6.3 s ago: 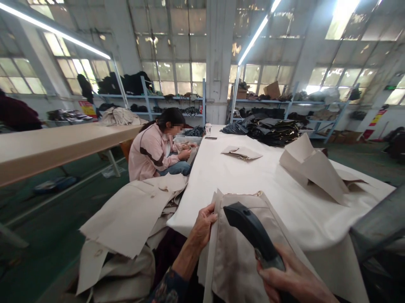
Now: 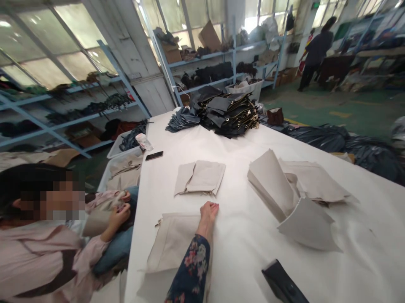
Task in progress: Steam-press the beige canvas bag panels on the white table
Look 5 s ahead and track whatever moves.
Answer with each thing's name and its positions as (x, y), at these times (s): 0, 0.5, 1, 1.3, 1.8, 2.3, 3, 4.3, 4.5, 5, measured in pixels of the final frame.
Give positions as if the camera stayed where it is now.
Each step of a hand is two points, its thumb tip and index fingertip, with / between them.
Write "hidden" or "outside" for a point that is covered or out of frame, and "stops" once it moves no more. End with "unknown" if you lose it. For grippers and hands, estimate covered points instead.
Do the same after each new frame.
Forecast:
beige canvas bag panel: (200, 178) (219, 200) (250, 237) (253, 251) (254, 266) (264, 275) outside (260, 282) (255, 287) (256, 283)

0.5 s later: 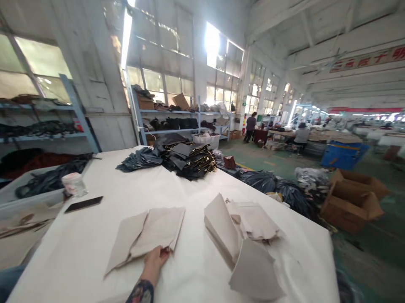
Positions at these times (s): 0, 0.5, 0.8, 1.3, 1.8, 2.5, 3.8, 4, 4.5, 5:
beige canvas bag panel: (167, 266) outside outside outside outside outside outside outside outside outside

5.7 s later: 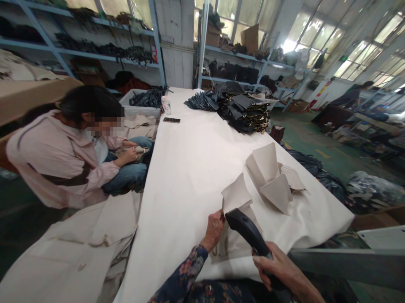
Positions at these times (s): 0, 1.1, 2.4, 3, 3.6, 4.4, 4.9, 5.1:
black handheld steamer nozzle: (247, 231) (275, 215) (253, 237) (247, 230) (224, 228) (215, 226) (213, 223) (217, 231)
beige canvas bag panel: (238, 206) (235, 197) (210, 206) (211, 205) (213, 205) (217, 206) stops
left hand: (227, 214)/(230, 220) (224, 204)/(230, 197) (220, 234)/(224, 224) (220, 233)/(224, 222) (189, 229)/(193, 220) (192, 233)/(196, 226) stops
right hand: (253, 258)/(258, 264) (271, 234)/(275, 245) (250, 247)/(254, 256) (246, 244)/(252, 251) (228, 248)/(231, 249) (215, 240)/(222, 241) (212, 236)/(219, 238) (218, 247)/(224, 246)

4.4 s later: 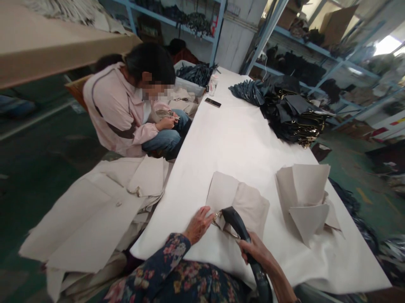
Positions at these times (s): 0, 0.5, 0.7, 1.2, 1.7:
black handheld steamer nozzle: (237, 226) (236, 222) (239, 231) (260, 255) (256, 252)
left hand: (209, 219)/(215, 215) (210, 220)/(216, 216) (210, 219)/(216, 215) (229, 214)/(224, 209) (227, 201)/(223, 206)
right hand: (236, 239)/(241, 243) (233, 234)/(238, 238) (237, 248)/(241, 248) (257, 278)/(261, 286) (257, 276)/(259, 279)

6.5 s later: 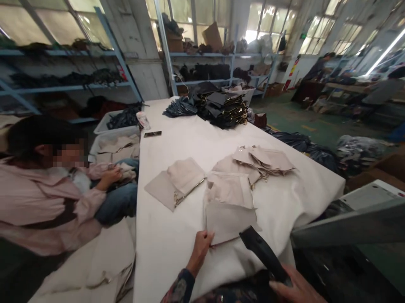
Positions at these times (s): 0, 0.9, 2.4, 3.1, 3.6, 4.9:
black handheld steamer nozzle: hidden (252, 243) (266, 226) (287, 238) (270, 253) (263, 222)
left hand: (216, 229)/(214, 241) (206, 238)/(207, 246) (231, 222)/(233, 222) (235, 215)/(238, 219) (232, 235)/(239, 228) (237, 236)/(241, 230)

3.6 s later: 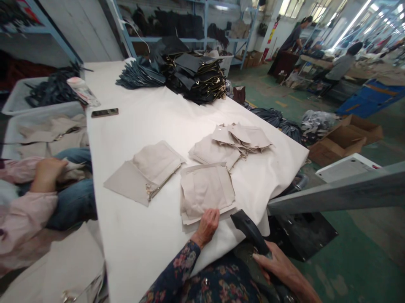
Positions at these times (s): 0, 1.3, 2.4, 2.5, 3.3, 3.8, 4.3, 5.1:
black handheld steamer nozzle: (251, 232) (244, 204) (238, 194) (238, 193) (238, 208) (235, 200) (261, 207) (238, 222)
beige canvas bag panel: (207, 194) (206, 194) (211, 200) (211, 207) (211, 232) (210, 237) (178, 183) (189, 209)
left hand: (214, 218)/(221, 211) (219, 218)/(223, 212) (216, 173)/(219, 171) (216, 177)/(219, 176) (212, 202)/(217, 193) (208, 206)/(213, 199) (198, 184)/(210, 170) (215, 236)/(221, 227)
right hand: (253, 255)/(258, 260) (241, 217)/(248, 224) (241, 210)/(238, 210) (239, 209)/(239, 212) (240, 230)/(243, 232) (236, 220)/(241, 224) (259, 228)/(266, 236) (240, 238)/(244, 242)

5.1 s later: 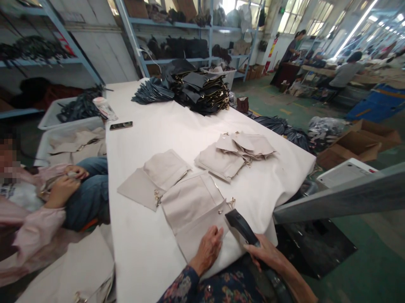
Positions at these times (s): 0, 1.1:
left hand: (220, 243)/(226, 233) (212, 228)/(211, 214)

